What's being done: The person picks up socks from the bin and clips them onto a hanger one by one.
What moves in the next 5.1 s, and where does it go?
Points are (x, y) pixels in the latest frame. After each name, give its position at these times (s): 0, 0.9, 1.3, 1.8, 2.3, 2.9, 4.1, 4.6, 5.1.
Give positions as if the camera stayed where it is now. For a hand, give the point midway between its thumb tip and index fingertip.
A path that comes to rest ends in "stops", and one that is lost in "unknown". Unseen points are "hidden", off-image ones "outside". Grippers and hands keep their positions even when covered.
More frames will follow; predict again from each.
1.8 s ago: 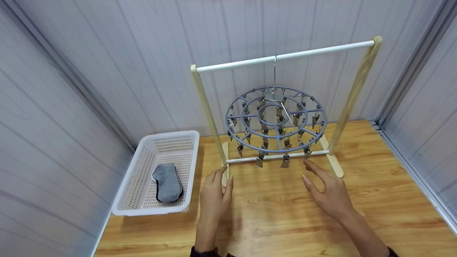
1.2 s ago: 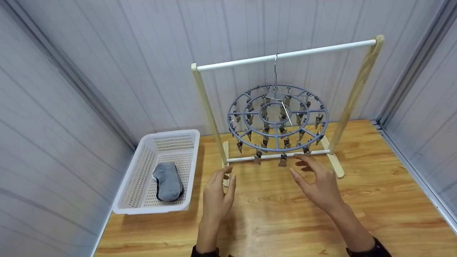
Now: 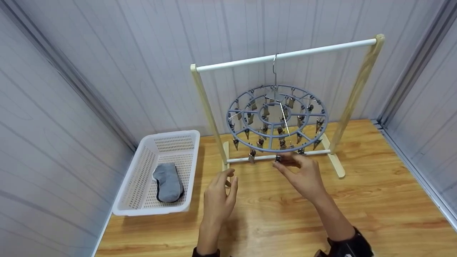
left hand: (234, 173) (224, 170) (219, 170) (215, 169) (200, 171) (185, 167) (156, 171) (154, 173) (155, 167)

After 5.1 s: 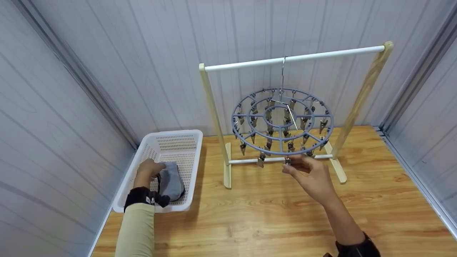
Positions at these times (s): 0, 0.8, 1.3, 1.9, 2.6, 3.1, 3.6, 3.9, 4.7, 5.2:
gray sock: (171, 181) (172, 179) (172, 178) (170, 171) (178, 159) (199, 168) (234, 177) (242, 173) (255, 180) (266, 185)
left hand: (157, 166) (162, 167) (160, 161) (160, 150) (161, 141) (184, 150) (217, 158) (226, 160) (243, 165) (258, 170)

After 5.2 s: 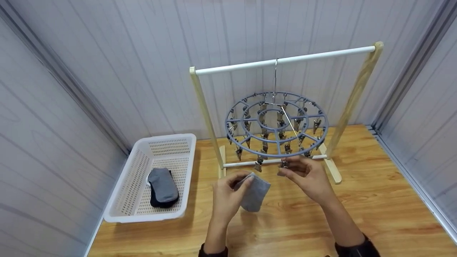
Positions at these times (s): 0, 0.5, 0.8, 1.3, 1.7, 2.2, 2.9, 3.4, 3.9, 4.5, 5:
gray sock: (254, 192) (263, 196) (264, 196) (264, 195) (265, 194) (266, 195) (268, 195) (268, 195) (268, 195) (266, 196) (258, 195)
left hand: (251, 174) (260, 178) (260, 177) (261, 177) (261, 176) (261, 176) (264, 177) (265, 177) (264, 178) (263, 178) (255, 176)

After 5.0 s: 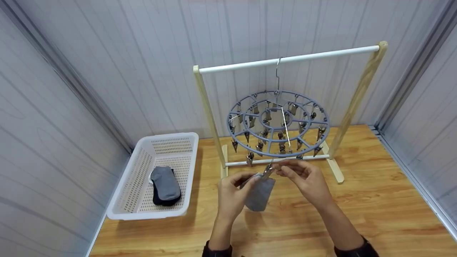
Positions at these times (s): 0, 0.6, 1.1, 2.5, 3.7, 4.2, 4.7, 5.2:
gray sock: (259, 193) (247, 191) (242, 190) (243, 192) (258, 182) stops
left hand: (256, 174) (244, 171) (238, 171) (239, 172) (237, 171) (227, 169) (204, 163) (186, 159)
right hand: (279, 165) (290, 162) (289, 163) (280, 165) stops

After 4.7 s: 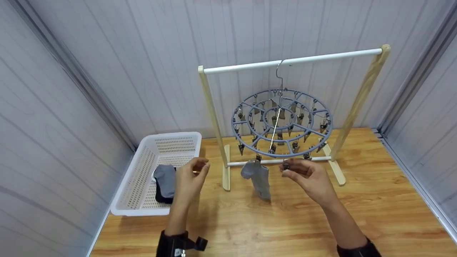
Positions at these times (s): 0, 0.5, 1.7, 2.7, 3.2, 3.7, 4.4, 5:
left hand: (207, 162) (189, 157) (164, 166) (160, 169) (157, 167) (156, 165) (157, 166) (162, 166)

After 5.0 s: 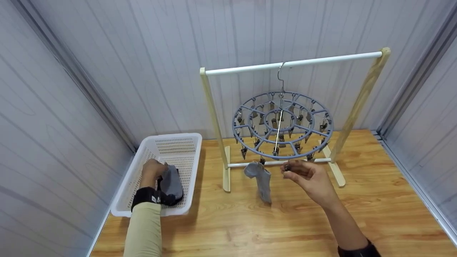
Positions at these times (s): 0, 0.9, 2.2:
gray sock: (171, 182) (173, 176) (180, 168)
left hand: (162, 167) (169, 155) (171, 151)

